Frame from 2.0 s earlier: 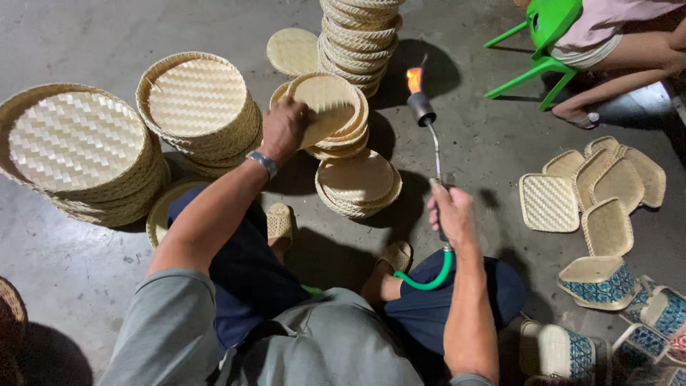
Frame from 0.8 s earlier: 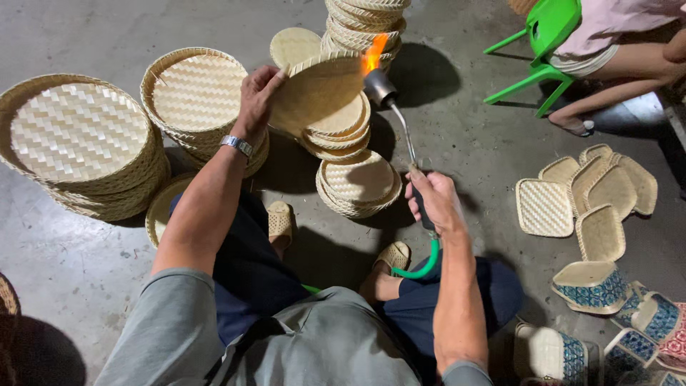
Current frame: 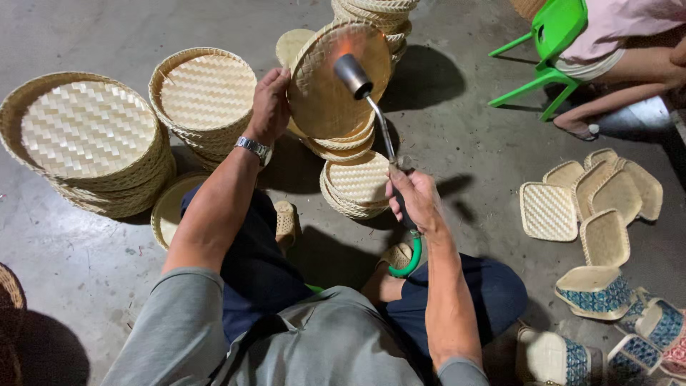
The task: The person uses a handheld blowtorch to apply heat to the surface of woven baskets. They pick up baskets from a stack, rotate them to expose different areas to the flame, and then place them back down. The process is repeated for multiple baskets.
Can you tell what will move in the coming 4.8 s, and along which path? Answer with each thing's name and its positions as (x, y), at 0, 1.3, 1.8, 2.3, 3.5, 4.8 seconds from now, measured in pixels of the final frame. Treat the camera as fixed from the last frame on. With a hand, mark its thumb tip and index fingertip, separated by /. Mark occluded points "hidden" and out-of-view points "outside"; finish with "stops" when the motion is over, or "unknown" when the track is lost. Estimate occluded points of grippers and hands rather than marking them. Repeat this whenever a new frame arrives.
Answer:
blowtorch with green hose: (390, 151) (413, 162) (434, 152) (397, 169) (489, 155) (456, 170)
round woven basket: (339, 79) (302, 49) (314, 56) (324, 66) (199, 211) (173, 203)
round woven basket: (342, 116) (342, 116) (342, 116) (342, 116) (342, 116) (322, 117)
left hand: (286, 68)/(291, 75) (235, 53)/(248, 45) (245, 57)/(253, 57) (270, 59)/(277, 64) (247, 235)/(237, 209) (305, 138)/(291, 135)
right hand: (398, 173)/(388, 182) (415, 177)/(415, 198) (437, 167)/(428, 175) (406, 186)/(409, 206) (487, 174)/(481, 181) (445, 191)/(437, 201)

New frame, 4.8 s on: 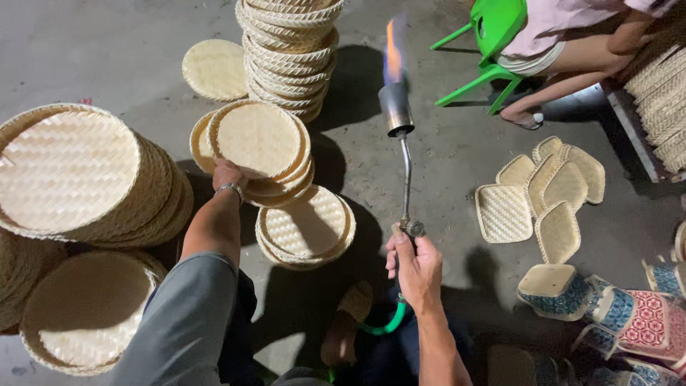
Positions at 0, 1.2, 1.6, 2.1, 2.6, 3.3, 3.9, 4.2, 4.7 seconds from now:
blowtorch with green hose: (406, 206) (328, 213) (333, 202) (343, 191) (347, 185) (357, 182) (353, 178) (338, 171) (321, 169)
round woven basket: (256, 139) (185, 77) (179, 85) (187, 87) (194, 97) (217, 113) (227, 139) (234, 145) (241, 143)
left hand: (242, 163)/(226, 161) (141, 98)/(124, 78) (138, 102)/(122, 80) (142, 104)/(130, 83) (146, 110)/(136, 86) (158, 132)/(154, 91) (174, 142)/(175, 105) (175, 131)/(178, 128) (194, 138)/(188, 104)
right hand: (397, 232)/(390, 241) (336, 242)/(337, 239) (337, 229)/(344, 234) (345, 213)/(354, 223) (349, 204)/(358, 219) (357, 200)/(366, 216) (354, 195)/(365, 212) (342, 191)/(352, 206) (327, 193)/(337, 207)

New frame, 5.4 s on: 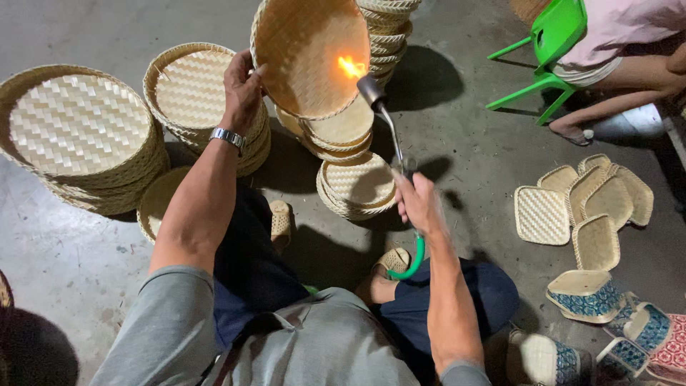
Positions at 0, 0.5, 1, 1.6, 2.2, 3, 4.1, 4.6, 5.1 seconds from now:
blowtorch with green hose: (400, 155) (421, 119) (456, 118) (431, 129) (372, 175) (391, 166) (412, 150) (415, 148) (401, 131)
round woven basket: (311, 55) (342, 55) (375, 106) (356, 167) (323, 75) (296, 62) (302, 67) (307, 73) (320, 98)
left hand: (264, 64)/(262, 49) (291, 80)/(288, 72) (311, 103)/(309, 91) (326, 119)/(335, 117) (272, 69)/(273, 52) (242, 54)/(232, 38) (248, 55)/(244, 47) (258, 55)/(255, 50) (279, 67)/(279, 62)
right hand: (397, 175)/(400, 193) (398, 137)/(398, 142) (424, 138)/(429, 144) (414, 157)/(422, 165) (379, 194)/(385, 212) (390, 187)/(396, 203) (412, 166)/(419, 187) (415, 163)/(422, 185) (400, 150)/(408, 171)

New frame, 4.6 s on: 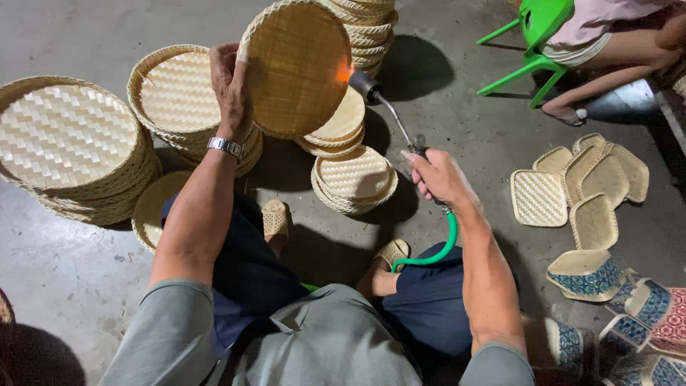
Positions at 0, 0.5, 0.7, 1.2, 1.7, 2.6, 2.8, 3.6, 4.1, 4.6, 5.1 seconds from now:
blowtorch with green hose: (408, 138) (393, 122) (388, 127) (426, 145) (439, 158) (408, 144) (402, 146) (360, 165) (380, 158) (398, 154) (396, 165)
round woven basket: (295, 69) (310, 94) (314, 94) (320, 155) (323, 145) (313, 91) (312, 89) (289, 56) (269, 43) (273, 42) (275, 45)
left hand: (243, 54)/(240, 49) (266, 65)/(266, 59) (265, 68)/(264, 53) (306, 130)/(305, 112) (314, 140)/(307, 133) (266, 75)/(270, 87) (267, 72)/(273, 82) (231, 57)/(233, 52) (205, 51)/(213, 47) stops
right hand: (409, 153)/(417, 175) (393, 141)/(402, 162) (391, 148)/(396, 165) (421, 164)/(426, 184) (434, 176)/(435, 194) (404, 160)/(408, 183) (401, 165)/(405, 188) (368, 186)/(373, 197) (382, 180)/(386, 194) (404, 173)/(408, 192) (400, 183)/(407, 203)

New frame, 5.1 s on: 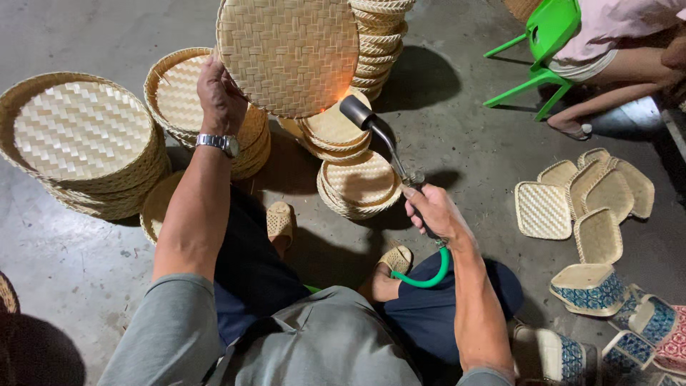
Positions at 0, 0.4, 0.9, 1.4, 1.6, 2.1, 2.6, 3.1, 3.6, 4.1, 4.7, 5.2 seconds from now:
blowtorch with green hose: (401, 172) (417, 161) (426, 148) (419, 126) (406, 134) (383, 144) (394, 155) (412, 154) (458, 144) (463, 145) (474, 154) (452, 156)
round woven basket: (287, 51) (294, 55) (303, 72) (314, 88) (315, 91) (318, 80) (300, 69) (263, 64) (163, 212) (200, 211) (193, 212) (175, 208)
left hand: (221, 56)/(226, 47) (226, 57)/(231, 45) (241, 66)/(242, 53) (263, 68)/(263, 59) (269, 67)/(268, 59) (274, 74)/(270, 58) (253, 64)/(256, 50) (216, 62)/(217, 47) (170, 263)/(160, 260) (242, 245)/(242, 242) (236, 225)/(227, 202) (340, 119)/(335, 106)
right hand: (405, 189)/(411, 210) (420, 180)/(424, 200) (429, 167)/(427, 178) (421, 143)/(425, 166) (410, 151)/(415, 173) (389, 162)/(397, 185) (399, 174)/(406, 193) (413, 171)/(421, 190) (453, 160)/(456, 177) (460, 166)/(462, 184) (469, 174)/(468, 182) (437, 180)/(440, 179)

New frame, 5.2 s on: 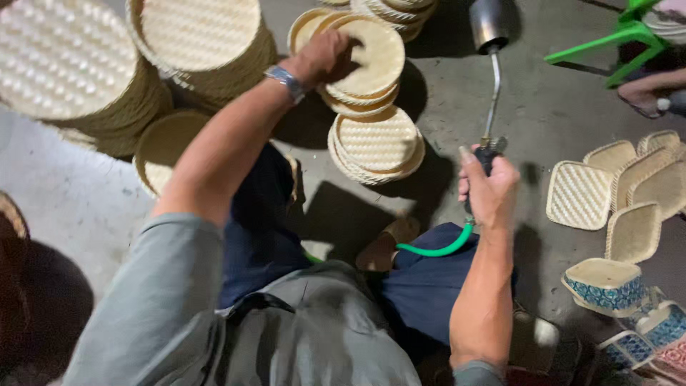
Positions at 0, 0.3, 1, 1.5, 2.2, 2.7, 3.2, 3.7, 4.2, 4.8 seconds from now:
blowtorch with green hose: (489, 128) (481, 144) (466, 143) (471, 147) (468, 143) (445, 145) (435, 135) (451, 126) (437, 112) (440, 127)
round woven basket: (366, 56) (366, 56) (339, 80) (332, 82) (343, 69) (373, 14) outside outside outside outside
left hand: (365, 62)/(362, 45) (352, 111)/(362, 86) (326, 120)/(308, 109) (308, 117)/(286, 96) (310, 96)/(298, 94) (326, 54)/(316, 41) outside (281, 3)/outside (296, 3)/outside (286, 7)/outside
right hand: (465, 154)/(469, 152) (457, 169)/(461, 164) (445, 167)/(449, 164) (447, 170)/(451, 169) (445, 167)/(449, 177) (435, 170)/(436, 186) (427, 163)/(429, 177) (441, 150)/(444, 164) (434, 136)/(438, 154) (435, 150)/(436, 166)

